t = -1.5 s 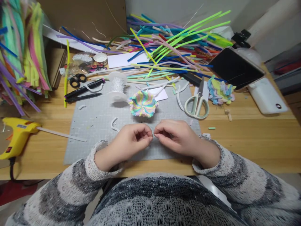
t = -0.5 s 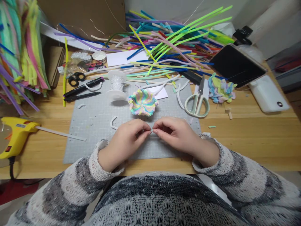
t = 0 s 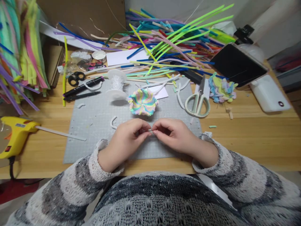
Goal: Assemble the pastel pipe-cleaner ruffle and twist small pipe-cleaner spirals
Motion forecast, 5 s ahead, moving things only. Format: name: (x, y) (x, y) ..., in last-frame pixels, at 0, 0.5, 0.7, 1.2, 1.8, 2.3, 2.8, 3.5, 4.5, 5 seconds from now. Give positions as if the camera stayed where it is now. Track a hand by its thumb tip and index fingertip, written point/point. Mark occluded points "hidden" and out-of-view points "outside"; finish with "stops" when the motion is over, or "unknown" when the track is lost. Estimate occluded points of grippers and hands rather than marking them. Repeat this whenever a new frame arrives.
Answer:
small metal clasp with clear bead: (151, 131) (152, 132) (151, 131) (154, 133) (152, 146) (152, 143) (153, 140) (154, 132) (152, 127) (153, 127)
left hand: (149, 133)/(149, 133) (151, 134)/(149, 134) (151, 134)/(150, 133) (154, 136)/(153, 134) (153, 148)/(152, 147) (153, 145)/(151, 145) (154, 143)/(153, 143) (155, 134)/(151, 133) (152, 127)/(148, 126) (155, 128)/(151, 125)
right hand: (155, 133)/(153, 135) (155, 133)/(153, 134) (154, 133)/(152, 133) (155, 136)/(153, 137) (154, 146)/(152, 147) (155, 142)/(154, 143) (156, 140)/(155, 140) (157, 133)/(156, 134) (152, 132)/(153, 132) (153, 131)/(155, 135)

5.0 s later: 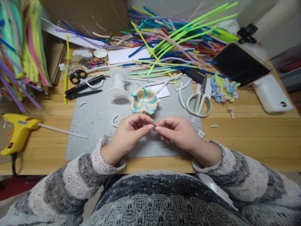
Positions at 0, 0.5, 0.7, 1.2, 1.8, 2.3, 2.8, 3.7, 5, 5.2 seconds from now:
small metal clasp with clear bead: (154, 126) (155, 125) (156, 125) (155, 128) (155, 129) (157, 126) (155, 129) (153, 128) (152, 139) (152, 138)
left hand: (156, 126)/(153, 124) (156, 127)/(152, 126) (157, 127)/(153, 127) (156, 127)/(154, 128) (154, 128)/(154, 131) (156, 128)/(155, 121) (156, 128)/(152, 129) (153, 123)/(150, 126) (156, 136)/(151, 139) (156, 135)/(151, 139)
right hand: (154, 129)/(156, 134) (159, 129)/(160, 135) (158, 130)/(159, 134) (156, 130)/(157, 135) (155, 131)/(160, 136) (157, 129)/(159, 135) (156, 132)/(153, 137) (158, 131)/(152, 131) (156, 139)/(155, 141) (158, 135)/(155, 137)

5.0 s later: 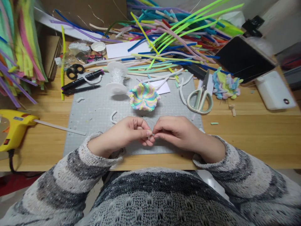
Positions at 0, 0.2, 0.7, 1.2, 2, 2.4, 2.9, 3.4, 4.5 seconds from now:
small metal clasp with clear bead: (151, 136) (152, 135) (154, 133) (153, 133) (156, 120) (156, 120) (157, 120) (157, 119) (158, 117)
left hand: (155, 133)/(151, 136) (156, 132)/(150, 136) (157, 136)/(153, 138) (155, 135)/(152, 137) (155, 129)/(150, 129) (157, 124)/(152, 124) (159, 126)/(156, 129) (158, 125)/(157, 124) (157, 124)/(155, 122)
right hand: (156, 136)/(154, 138) (157, 132)/(155, 134) (158, 130)/(155, 132) (158, 134)/(151, 132) (158, 119)/(158, 121) (159, 120)/(159, 122) (161, 120)/(160, 123) (161, 118)/(160, 121) (162, 117)/(162, 120)

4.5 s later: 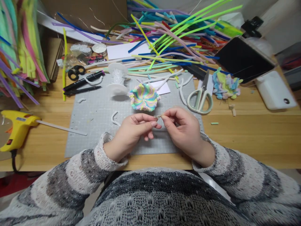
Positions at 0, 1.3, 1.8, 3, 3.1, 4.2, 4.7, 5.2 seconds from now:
small metal clasp with clear bead: (159, 117) (156, 121) (154, 123) (154, 129) (154, 129) (156, 124) (155, 123) (153, 125)
left hand: (158, 124)/(156, 122) (154, 125)/(155, 122) (150, 124)/(151, 126) (153, 131)/(151, 136) (153, 131)/(151, 135) (156, 125)/(153, 126) (156, 122)/(151, 124) (155, 121)/(150, 123)
right hand: (163, 117)/(162, 120) (156, 121)/(156, 124) (156, 125)/(156, 127) (155, 131)/(156, 132) (155, 131)/(155, 132) (160, 126)/(158, 126) (158, 128)/(155, 127) (154, 130)/(153, 128)

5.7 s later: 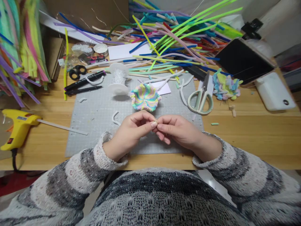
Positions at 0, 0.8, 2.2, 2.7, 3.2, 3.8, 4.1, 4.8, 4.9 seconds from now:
small metal clasp with clear bead: (157, 124) (157, 122) (160, 117) (160, 119) (165, 113) (154, 117) (154, 121) (155, 123) (155, 125)
right hand: (155, 127)/(157, 133) (160, 126)/(161, 131) (159, 120)/(161, 124) (160, 122)/(161, 126) (165, 116)/(161, 121) (156, 125)/(156, 120) (157, 125)/(154, 123) (160, 126)/(156, 127) (160, 127)/(156, 129)

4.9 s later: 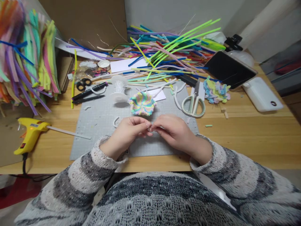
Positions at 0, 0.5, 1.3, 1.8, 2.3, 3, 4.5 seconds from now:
small metal clasp with clear bead: (151, 127) (153, 128) (151, 127) (154, 121) (156, 118) (157, 115) (154, 121)
left hand: (153, 124)/(151, 128) (154, 126)/(151, 128) (154, 127)/(152, 129) (150, 121)/(149, 120) (151, 125)/(155, 121) (149, 126)/(157, 117) (152, 123)/(151, 124)
right hand: (156, 129)/(152, 132) (154, 130)/(153, 129) (157, 128)/(150, 126) (158, 120)/(157, 124) (157, 118)/(158, 120) (159, 115)/(161, 118) (157, 123)/(158, 125)

